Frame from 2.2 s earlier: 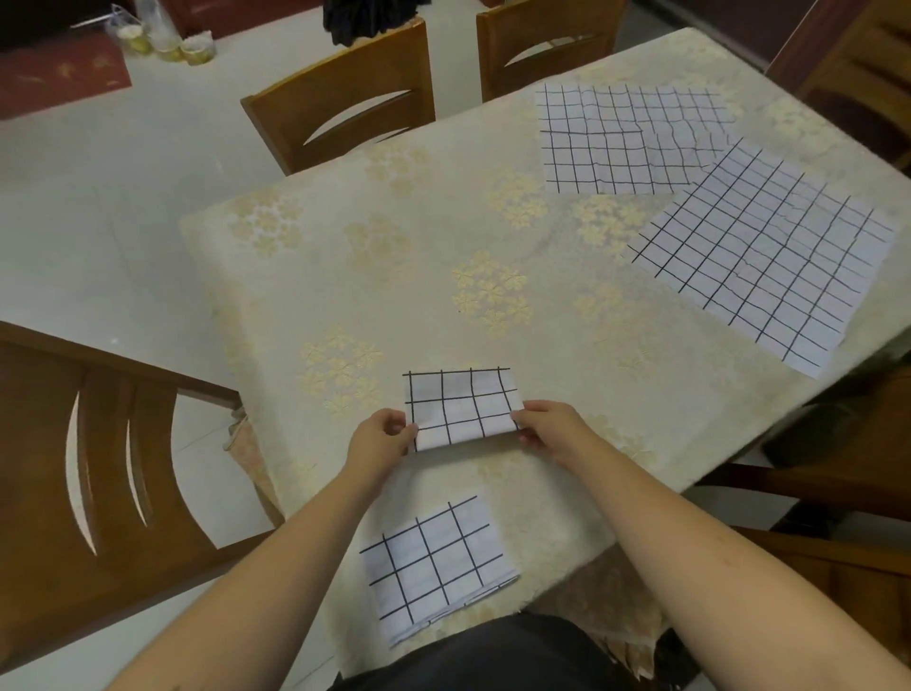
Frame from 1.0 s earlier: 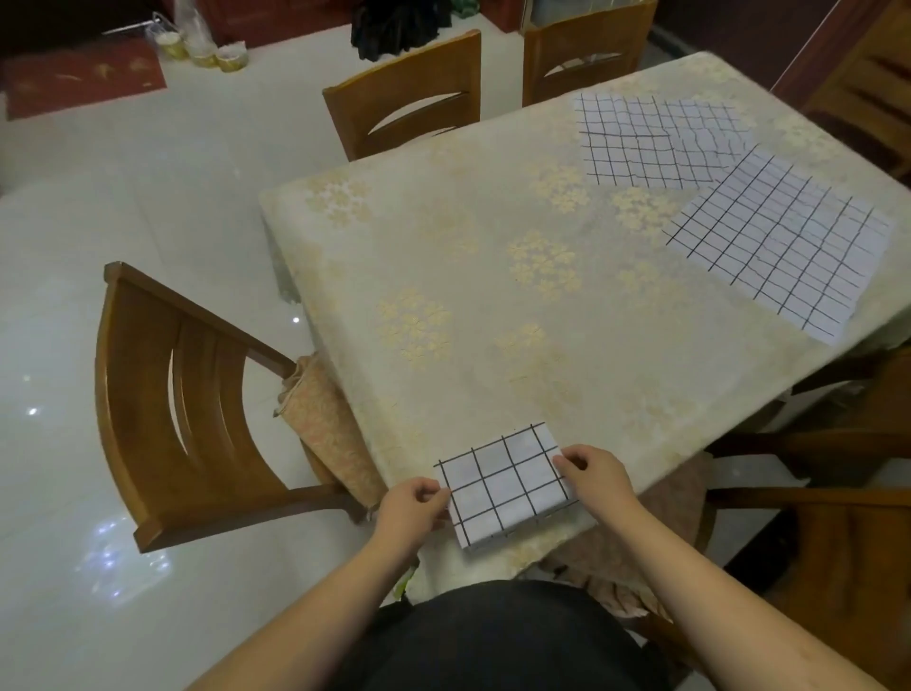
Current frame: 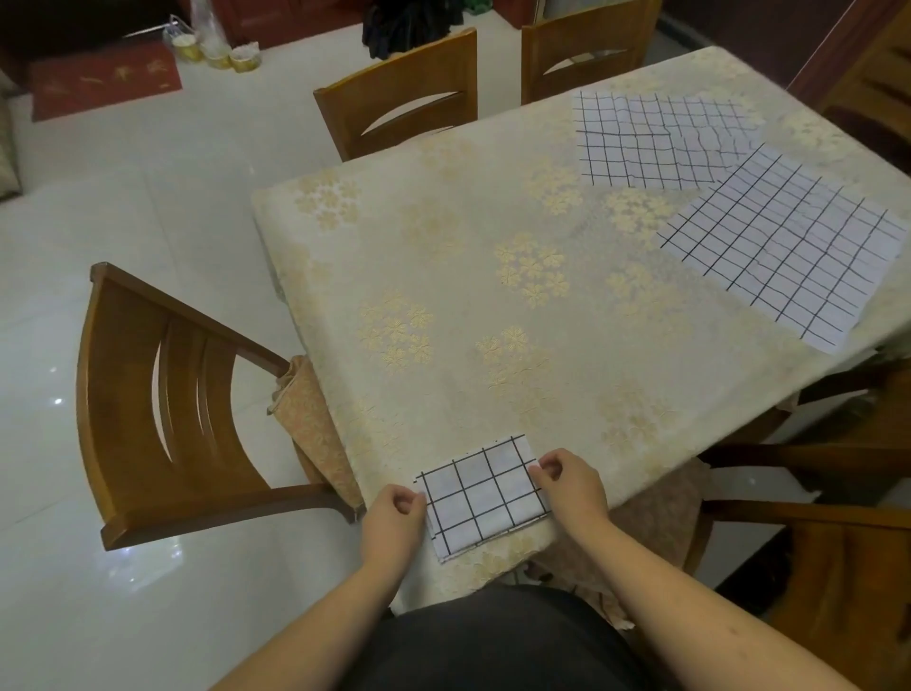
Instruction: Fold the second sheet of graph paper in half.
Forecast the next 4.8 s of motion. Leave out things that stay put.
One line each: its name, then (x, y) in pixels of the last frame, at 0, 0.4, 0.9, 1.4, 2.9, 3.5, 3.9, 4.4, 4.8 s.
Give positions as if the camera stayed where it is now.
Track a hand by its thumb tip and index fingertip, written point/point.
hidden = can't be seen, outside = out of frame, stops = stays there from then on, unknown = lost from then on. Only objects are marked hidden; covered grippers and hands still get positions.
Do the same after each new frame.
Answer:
left hand: (423, 493)/(418, 500) (468, 520)/(456, 471) (467, 524)/(452, 472) (452, 503)/(443, 463) outside outside outside outside outside/(11, 83)
right hand: (532, 465)/(541, 462) (491, 509)/(497, 459) (494, 506)/(506, 458) (488, 488)/(490, 443) outside outside outside outside (12, 79)/(67, 105)

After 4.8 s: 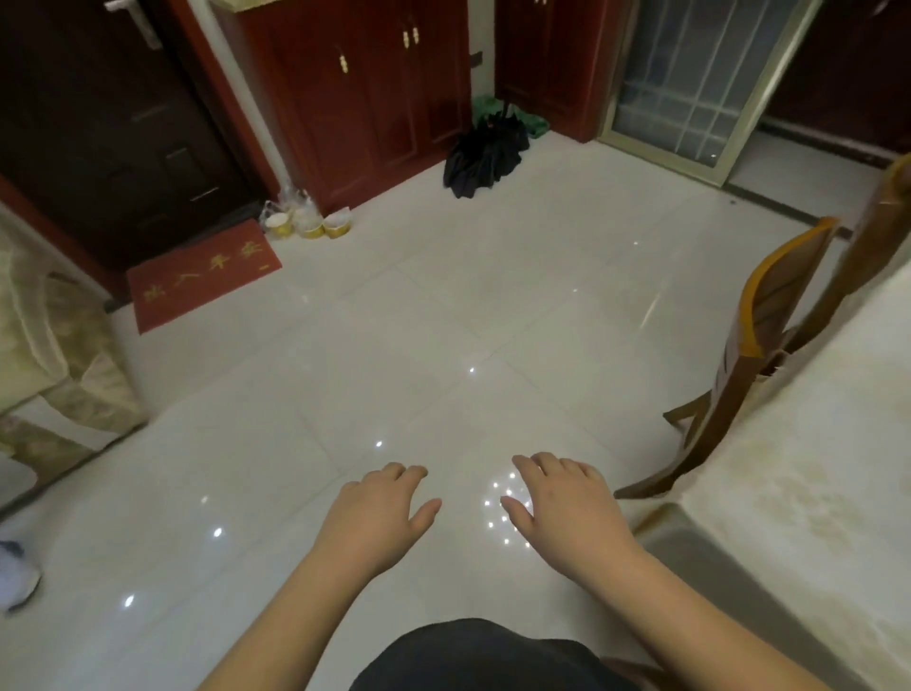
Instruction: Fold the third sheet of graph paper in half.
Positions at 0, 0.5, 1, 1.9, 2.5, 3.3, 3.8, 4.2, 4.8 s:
left hand: (438, 494)/(428, 460) (481, 307)/(481, 306) (580, 217)/(577, 222) (713, 110)/(710, 121) (834, 80)/(840, 92) outside outside outside outside
right hand: (507, 496)/(523, 481) (517, 298)/(535, 284) (606, 235)/(627, 232) (739, 111)/(750, 131) (845, 96)/(858, 117) outside outside outside outside

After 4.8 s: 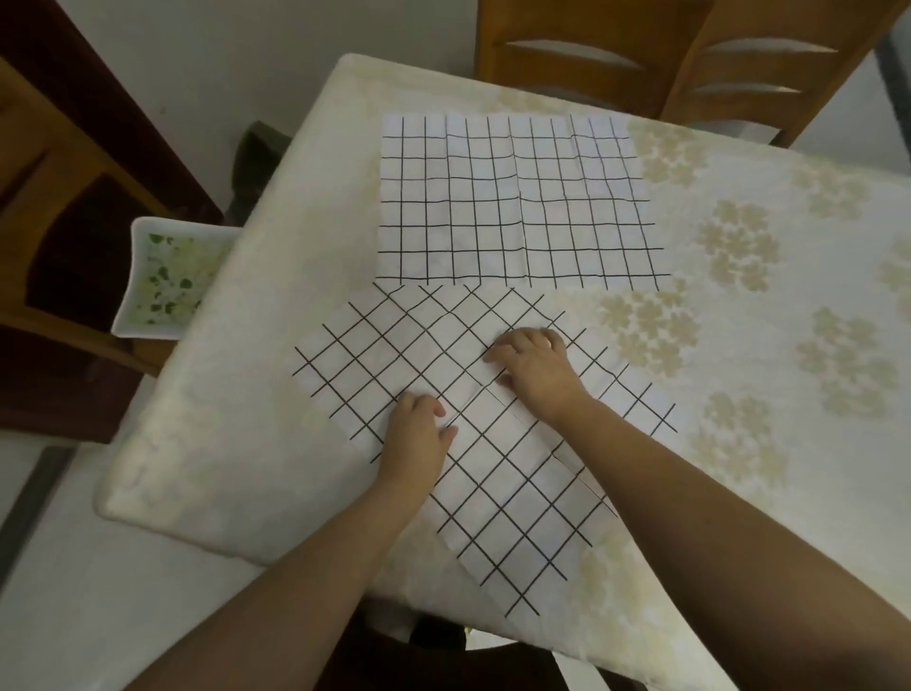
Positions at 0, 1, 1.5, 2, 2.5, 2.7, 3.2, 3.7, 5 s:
graph paper sheet: (484, 427) (464, 398) (431, 377) (424, 400) (407, 459) (405, 456) (384, 443) (383, 450) (404, 455)
left hand: (448, 425)/(441, 414) (411, 398)/(414, 407) (370, 322)/(318, 294) (251, 426)/(274, 420) (265, 479)/(280, 467) (261, 470)/(280, 459) (255, 433)/(256, 416) (321, 503)/(324, 502) (301, 414)/(301, 389)
right hand: (507, 376)/(488, 353) (515, 364)/(508, 370) (563, 337)/(564, 330) (492, 532)/(476, 506) (448, 563)/(441, 524) (443, 520)/(437, 485) (454, 406)/(454, 381) (428, 367)/(446, 371) (513, 418)/(517, 395)

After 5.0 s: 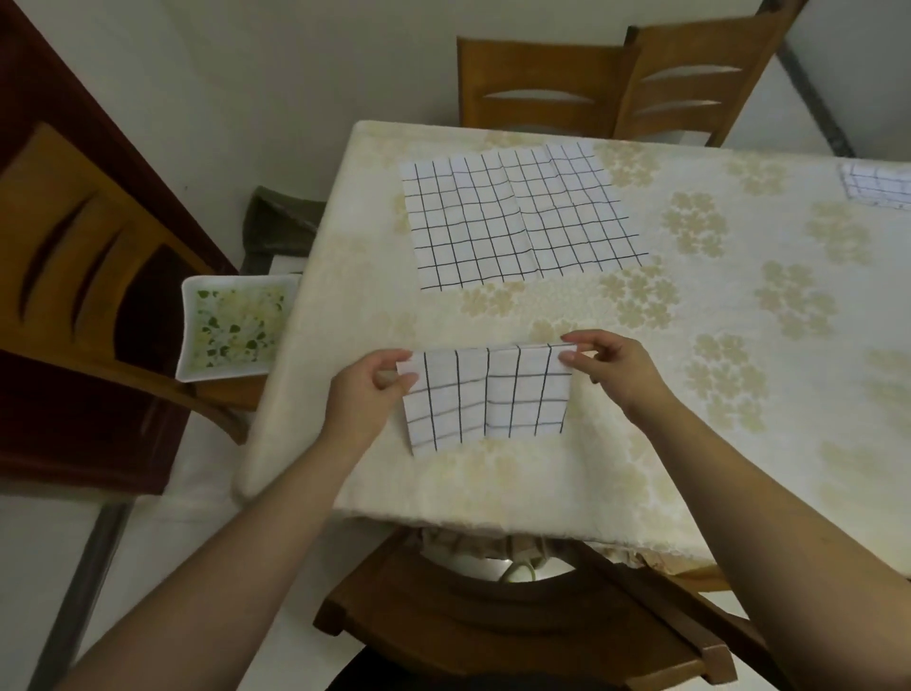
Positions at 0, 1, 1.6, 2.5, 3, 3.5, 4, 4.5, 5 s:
graph paper sheet: (488, 395) (479, 428) (478, 429) (481, 415) (504, 376) (463, 450) (451, 453) stops
left hand: (413, 373)/(410, 356) (408, 461)/(409, 454) (400, 466)/(398, 454) (408, 399)/(408, 388) (454, 431)/(470, 417) (439, 507)/(457, 496) (414, 492)/(407, 456) (392, 484)/(393, 486) (398, 484)/(388, 474)
right hand: (563, 353)/(562, 339) (542, 491)/(528, 470) (472, 510)/(474, 464) (520, 496)/(523, 480) (556, 461)/(581, 422) (539, 524)/(533, 456) (504, 481)/(512, 492) (495, 499)/(500, 500) (506, 469)/(514, 444)

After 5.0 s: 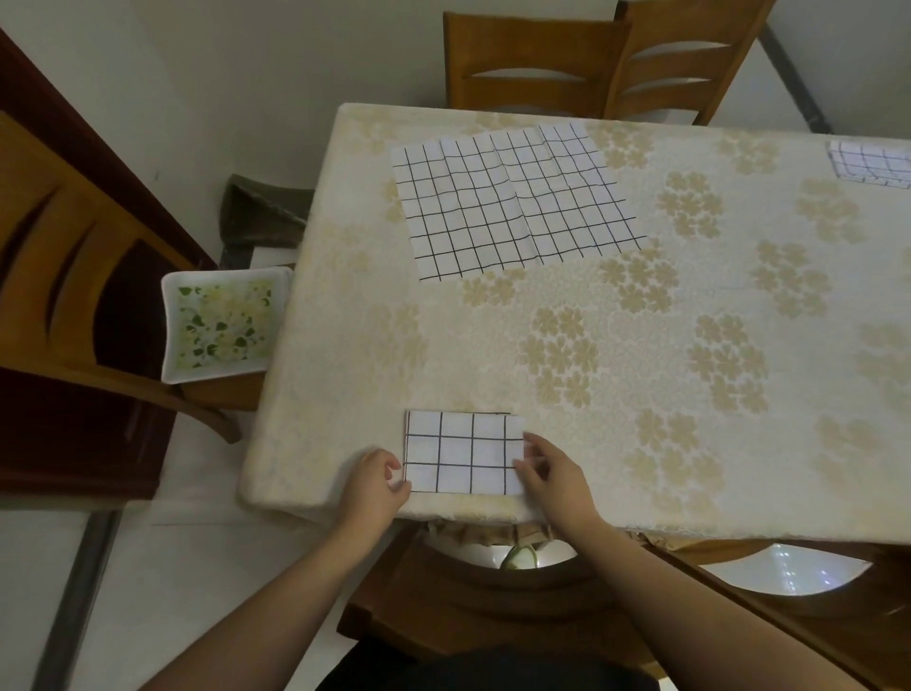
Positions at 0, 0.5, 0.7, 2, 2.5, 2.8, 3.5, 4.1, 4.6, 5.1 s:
graph paper sheet: (464, 453) (464, 457) (463, 456) (461, 461) (510, 490) (596, 528) outside outside outside outside
left hand: (409, 481)/(399, 471) (404, 472)/(392, 464) (416, 474)/(398, 479) (405, 484)/(395, 469) (450, 461)/(458, 458) (527, 482)/(536, 484) outside outside outside outside
right hand: (518, 460)/(524, 435) (521, 455)/(536, 418) (521, 456)/(529, 427) (500, 454)/(521, 479) (558, 491)/(582, 528) (650, 552)/(647, 546) outside outside outside outside

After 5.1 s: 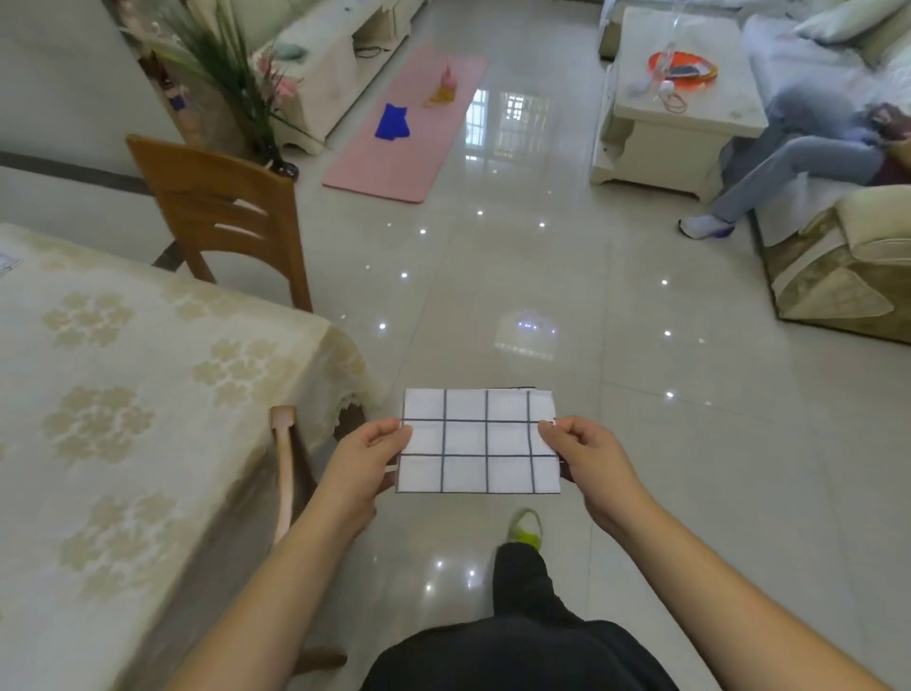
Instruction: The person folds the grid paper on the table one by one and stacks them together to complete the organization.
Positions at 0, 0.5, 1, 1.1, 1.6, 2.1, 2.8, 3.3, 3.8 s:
graph paper sheet: (478, 440) (519, 285) (457, 218) (437, 204) (373, 147) (345, 111) (275, 82) (188, 73) (97, 73)
left hand: (411, 428)/(415, 428) (467, 283)/(466, 284) (406, 226)/(409, 230) (388, 213)/(393, 217) (331, 156)/(332, 158) (310, 122)/(312, 124) (249, 100)/(252, 103) (159, 81)/(163, 85) (83, 88)/(87, 87)
right hand: (541, 425)/(538, 440) (564, 269)/(568, 273) (495, 198)/(499, 202) (472, 182)/(477, 184) (400, 126)/(399, 133) (365, 95)/(365, 99) (286, 60)/(286, 65) (199, 55)/(199, 61) (96, 56)/(98, 62)

